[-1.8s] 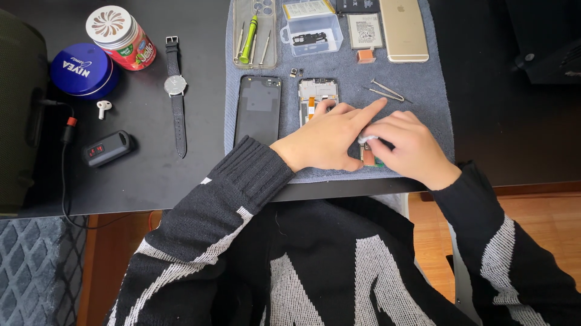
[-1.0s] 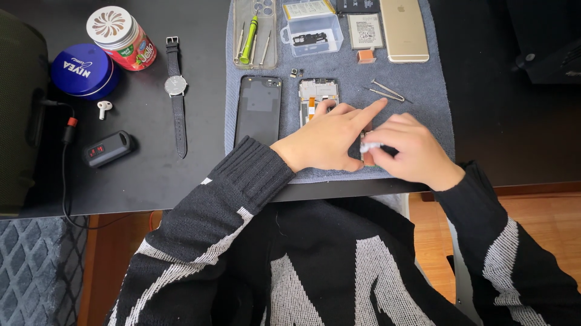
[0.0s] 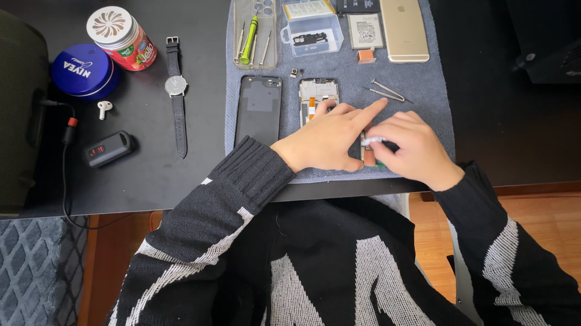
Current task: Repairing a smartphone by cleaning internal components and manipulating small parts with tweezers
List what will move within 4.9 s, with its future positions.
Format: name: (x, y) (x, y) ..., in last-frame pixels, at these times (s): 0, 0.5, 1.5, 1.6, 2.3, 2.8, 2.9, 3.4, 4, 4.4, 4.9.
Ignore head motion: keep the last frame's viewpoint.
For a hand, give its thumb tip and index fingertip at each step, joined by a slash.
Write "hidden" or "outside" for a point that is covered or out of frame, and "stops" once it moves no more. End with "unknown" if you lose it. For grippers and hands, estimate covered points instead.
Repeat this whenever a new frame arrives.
green circuit board with copper strip: (369, 152) (370, 145) (372, 148) (372, 148) (372, 148) (373, 141) (377, 139) (387, 134) (367, 138) stops
small white cleaning wipe: (370, 140) (372, 156) (387, 141) (393, 134) (389, 144) (401, 118) (402, 107) (387, 114) (381, 115) (380, 111) (395, 106)
left hand: (361, 165)/(382, 101) (361, 166)/(381, 101) (359, 165)/(381, 101) (360, 166)/(383, 100) (360, 165)/(383, 100) (361, 159)/(388, 90) (365, 160)/(386, 84) (378, 152)/(381, 79) (357, 124)/(370, 111) (361, 130)/(369, 117) (352, 145)/(369, 113)
right hand: (372, 139)/(365, 137) (371, 154)/(361, 155) (384, 140)/(378, 140) (389, 136)/(385, 133) (385, 145)/(377, 143) (405, 127)/(395, 107) (406, 125)/(400, 105) (389, 129)/(387, 126) (389, 135)/(385, 124) (388, 123)/(380, 113) (399, 110)/(395, 109)

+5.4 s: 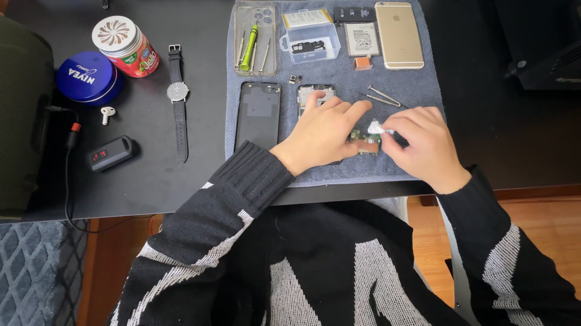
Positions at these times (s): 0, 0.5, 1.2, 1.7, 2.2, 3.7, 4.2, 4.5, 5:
green circuit board with copper strip: (365, 142) (365, 137) (361, 140) (357, 136) (355, 136) (363, 138) stops
small white cleaning wipe: (377, 128) (381, 124) (370, 134) (359, 145) (354, 145) (374, 136) (377, 135) (376, 131) (376, 130)
left hand: (365, 145)/(367, 107) (354, 147)/(368, 104) (349, 152)/(365, 110) stops
right hand: (383, 130)/(382, 131) (390, 127)/(389, 129) (377, 138)/(381, 142) (364, 147)/(368, 153) (358, 149)/(362, 154) (383, 137)/(390, 147) (383, 136)/(390, 146) (384, 133)/(386, 139) (383, 130)/(387, 138)

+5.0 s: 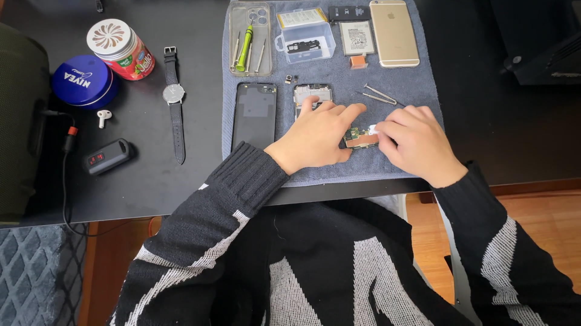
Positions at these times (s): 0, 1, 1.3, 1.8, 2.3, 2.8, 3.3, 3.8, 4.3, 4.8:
small white cleaning wipe: (373, 129) (361, 143) (362, 141) (358, 143) (354, 139) (353, 135) (357, 133) stops
right hand: (380, 130)/(385, 138) (366, 146)/(369, 149) (367, 144)/(370, 148) (365, 146)/(367, 151) (361, 143)/(359, 144) (362, 139)/(361, 141) (366, 140)/(364, 142) stops

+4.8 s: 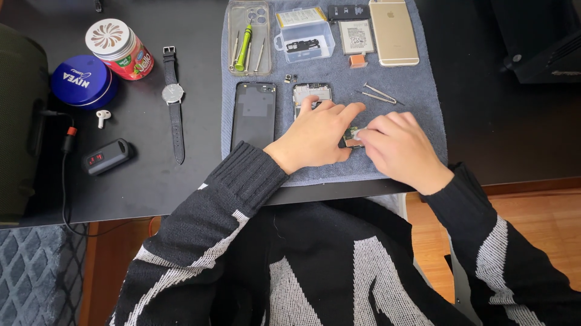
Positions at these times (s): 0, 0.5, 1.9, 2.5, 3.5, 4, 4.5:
small white cleaning wipe: (359, 135) (376, 135) (379, 132) (373, 144) (355, 146) (351, 127) (350, 128)
right hand: (367, 139)/(365, 140) (383, 135)/(387, 142) (387, 131)/(383, 137) (381, 143)/(384, 152) (362, 147)/(364, 151) (356, 132)/(358, 137) (358, 131)/(360, 135)

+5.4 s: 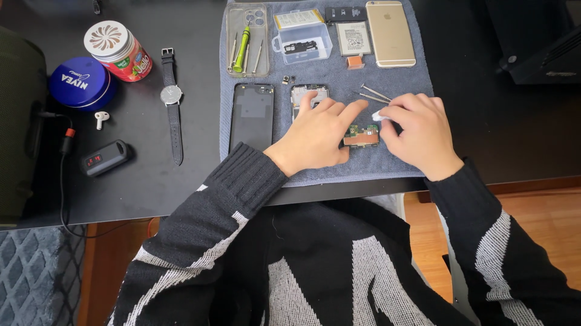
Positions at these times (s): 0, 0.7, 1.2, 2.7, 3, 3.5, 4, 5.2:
green circuit board with copper strip: (360, 136) (312, 84) (308, 86) (319, 92) (312, 95) stops
left hand: (342, 148)/(362, 103) (290, 103)/(301, 50) (291, 104)/(298, 56) (296, 117)/(313, 111) (279, 89)/(292, 83) (278, 90)/(288, 89) (281, 91)/(290, 88) (294, 101)/(297, 95)
right hand: (386, 120)/(383, 118) (355, 110)/(352, 84) (326, 102)/(320, 78) (331, 105)/(328, 81) (327, 109)/(324, 85) (325, 109)/(323, 87) (327, 112)/(324, 90) (325, 105)/(322, 87)

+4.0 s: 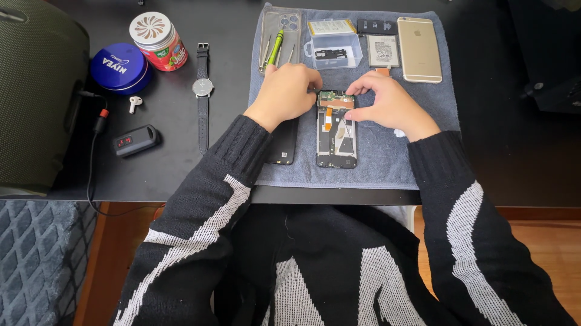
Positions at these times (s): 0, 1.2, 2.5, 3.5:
left hand: (308, 94)/(317, 91) (320, 104)/(323, 99) stops
right hand: (350, 118)/(350, 97) (350, 111)/(349, 93) (352, 107)/(347, 94) (341, 114)/(334, 108)

